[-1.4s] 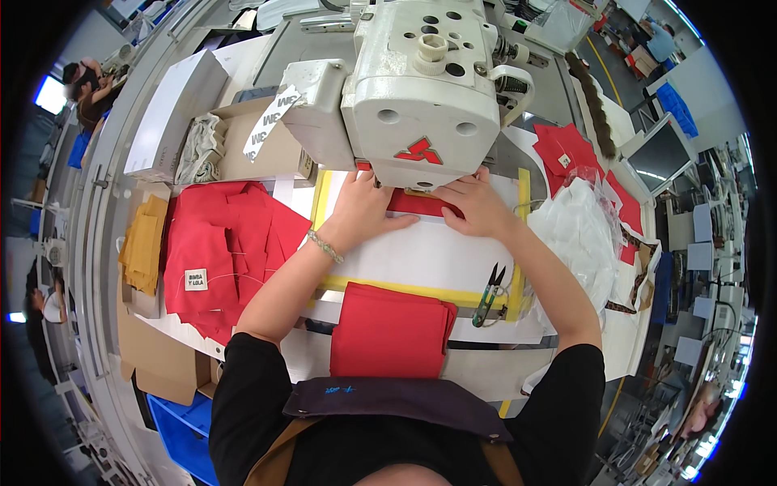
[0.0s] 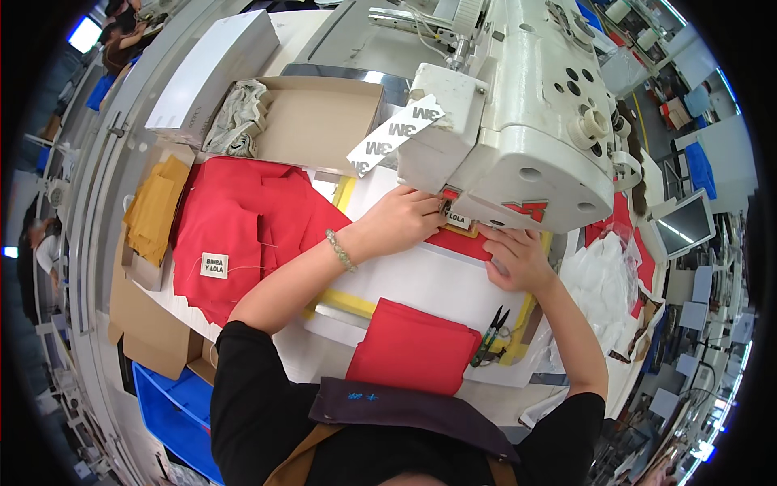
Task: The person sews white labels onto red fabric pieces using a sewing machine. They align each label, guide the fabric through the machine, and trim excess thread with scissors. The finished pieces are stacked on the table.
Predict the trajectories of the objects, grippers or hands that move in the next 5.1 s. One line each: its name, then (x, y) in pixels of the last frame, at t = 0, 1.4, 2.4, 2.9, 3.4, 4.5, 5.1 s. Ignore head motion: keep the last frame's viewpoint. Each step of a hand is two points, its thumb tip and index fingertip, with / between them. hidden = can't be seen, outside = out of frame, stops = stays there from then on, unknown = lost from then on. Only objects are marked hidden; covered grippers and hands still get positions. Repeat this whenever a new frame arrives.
right hand: (494, 261)/(489, 250) (488, 263)/(483, 246) (484, 264)/(476, 243) (482, 265)/(479, 245) (482, 262)/(479, 244) (475, 262)/(472, 241) (487, 250)/(487, 235)

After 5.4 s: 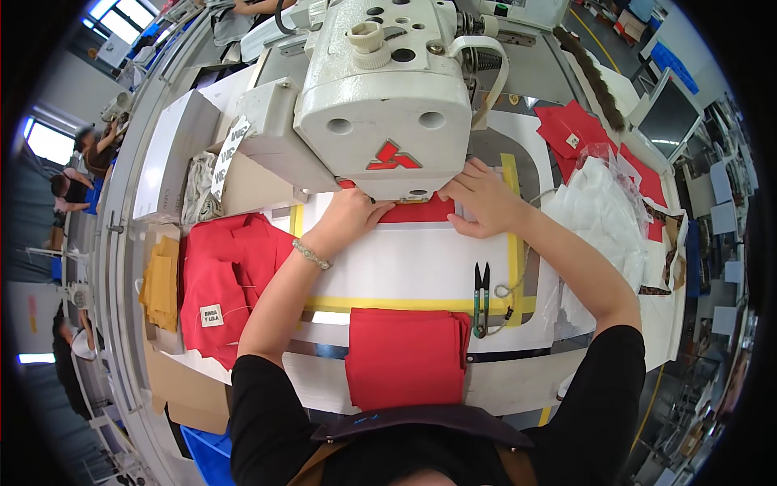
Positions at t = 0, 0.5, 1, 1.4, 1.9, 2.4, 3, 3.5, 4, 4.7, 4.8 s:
red fabric piece with white label: (416, 210) (415, 210) (427, 201) (428, 200) (425, 242) (424, 248) (425, 248) (412, 247) (359, 292) (339, 274) (341, 273)
green and black thread snips: (481, 299) (481, 299) (481, 299) (481, 299) (481, 299) (481, 299) (514, 288) (499, 240) (425, 250) (413, 276) (416, 274)
left hand: (387, 210)/(394, 202) (375, 217)/(388, 200) (375, 236)/(389, 222) (396, 241)/(395, 228) (385, 290)/(395, 277) (381, 302)/(398, 286) (384, 302)/(397, 284) (376, 307)/(387, 292) (347, 364)/(358, 354) (321, 311)/(321, 302) (319, 306)/(320, 298)
right hand: (453, 216)/(447, 197) (447, 216)/(446, 199) (482, 232)/(472, 225) (475, 218)/(472, 215) (481, 290)/(472, 278) (495, 336)/(522, 311) (534, 300)/(534, 283) (517, 245)/(509, 222) (439, 256)/(422, 234) (424, 302)/(402, 248) (422, 301)/(401, 250)

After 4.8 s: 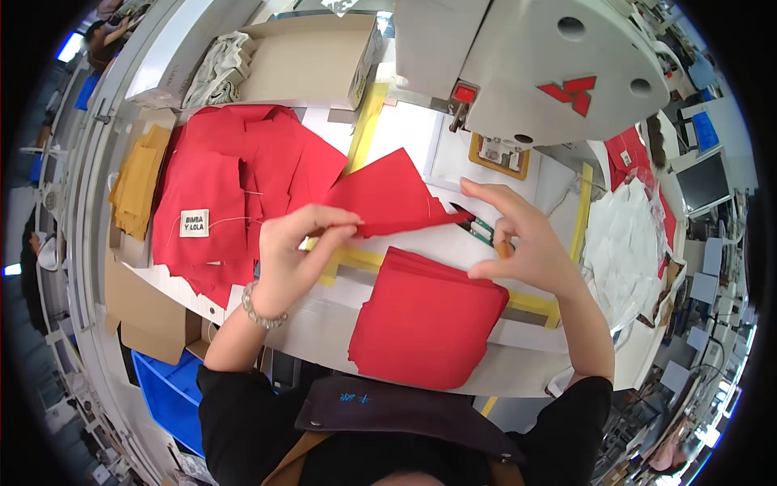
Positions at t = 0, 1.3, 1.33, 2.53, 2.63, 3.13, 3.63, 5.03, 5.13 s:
red fabric piece with white label: (386, 200) (435, 306) stops
left hand: (346, 234)/(351, 224) (362, 345)/(388, 339) (362, 345)/(389, 339) (374, 334)/(410, 316) (376, 334)/(411, 315) (376, 334)/(409, 329) (377, 335)/(409, 337) (361, 342)/(397, 328) (361, 342)/(397, 328)
right hand: (472, 259)/(464, 196) (480, 340)/(465, 325) stops

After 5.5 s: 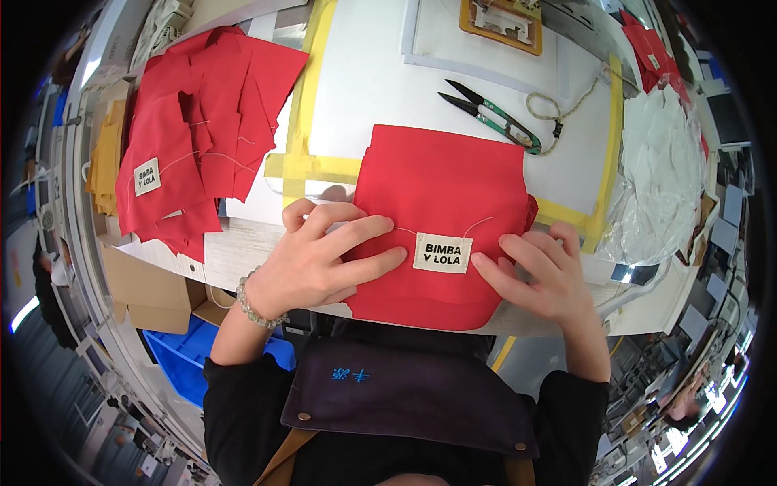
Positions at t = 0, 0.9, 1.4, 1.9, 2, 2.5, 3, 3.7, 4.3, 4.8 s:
red fabric piece with white label: (441, 226) (440, 226) (441, 226) (443, 215) (440, 227) (422, 100) (156, 139) (154, 148) stops
left hand: (352, 278)/(394, 256) (349, 274)/(393, 256) (372, 280)/(404, 277) (420, 280)/(437, 268) (414, 258)/(430, 247) (353, 85)/(347, 80) (146, 190)/(142, 190) (302, 251)/(295, 218) (310, 269)/(338, 243) (296, 273)/(330, 245)
right hand: (508, 262)/(477, 260) (509, 274)/(477, 268) (518, 263)/(501, 262) (524, 243)/(521, 238) (525, 241)/(524, 232) (521, 236)/(519, 220) (503, 328)/(494, 331) (482, 290)/(487, 276) unknown

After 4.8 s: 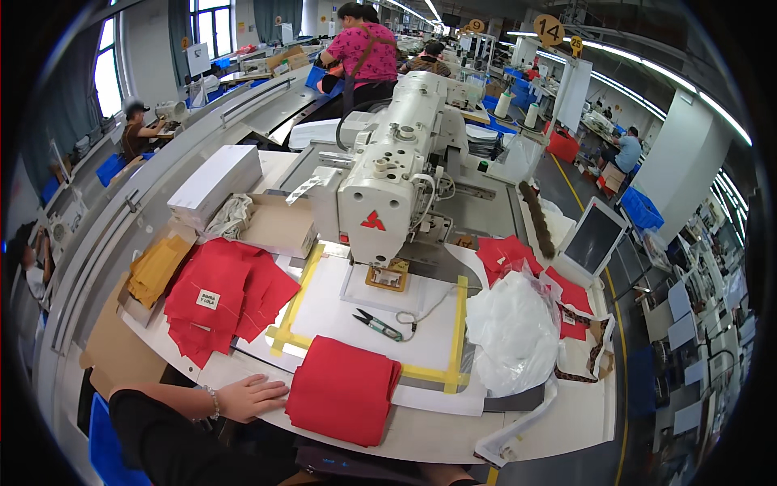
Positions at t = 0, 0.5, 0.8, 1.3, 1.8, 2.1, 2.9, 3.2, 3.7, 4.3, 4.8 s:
green and black thread snips: (379, 324) (379, 324) (379, 324) (379, 324) (379, 324) (379, 324) (379, 324) (379, 324) (379, 324) (391, 350) (397, 364)
left hand: (256, 418)/(285, 403) (244, 428)/(271, 421) (239, 429)/(265, 424) (247, 421)/(273, 417) (256, 415)/(293, 414) (264, 413)/(301, 414) (279, 423)/(304, 419) (283, 419)/(295, 411) (345, 379)/(357, 350) (353, 392)/(363, 364) (380, 379)/(395, 362)

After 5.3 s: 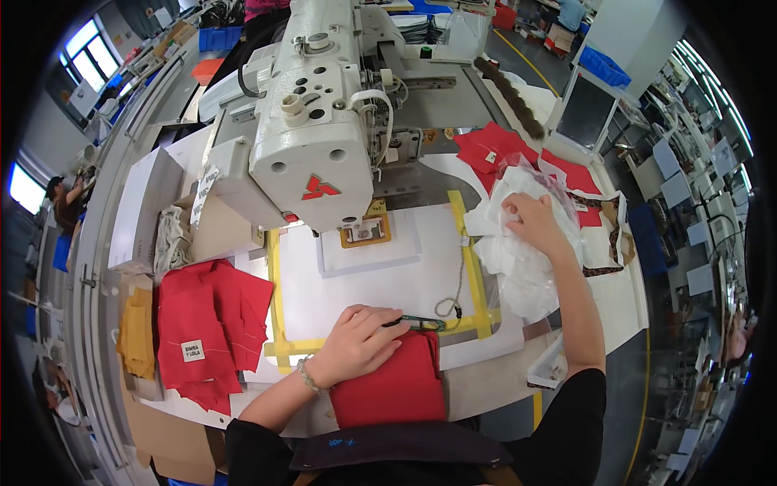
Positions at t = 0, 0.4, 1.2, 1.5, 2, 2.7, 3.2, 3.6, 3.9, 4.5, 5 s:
thin white backing patch: hidden (510, 211) (393, 292) (389, 290) (384, 287) (355, 284) (379, 275) (375, 262) (373, 256) (379, 247) hidden
thin white backing patch: hidden (510, 211) (398, 296) stops
left hand: (395, 342)/(405, 327) (392, 336)/(401, 321) (379, 296)/(382, 270) (376, 294)/(379, 267) (366, 289)/(369, 273) (348, 283)/(346, 279) (364, 283)/(368, 274) (362, 278)/(366, 262) (368, 283)/(366, 260) (396, 280)/(382, 237) (383, 272)/(383, 240)
right hand: (509, 227)/(509, 216) (517, 222)/(520, 212) (405, 297)/(395, 278) (409, 289)/(398, 278) (408, 287)/(393, 277) (404, 283)/(394, 258) (398, 279)/(389, 270) (395, 285)/(386, 263) (394, 283)/(385, 255) (396, 282)/(384, 253) (412, 281)/(402, 255)

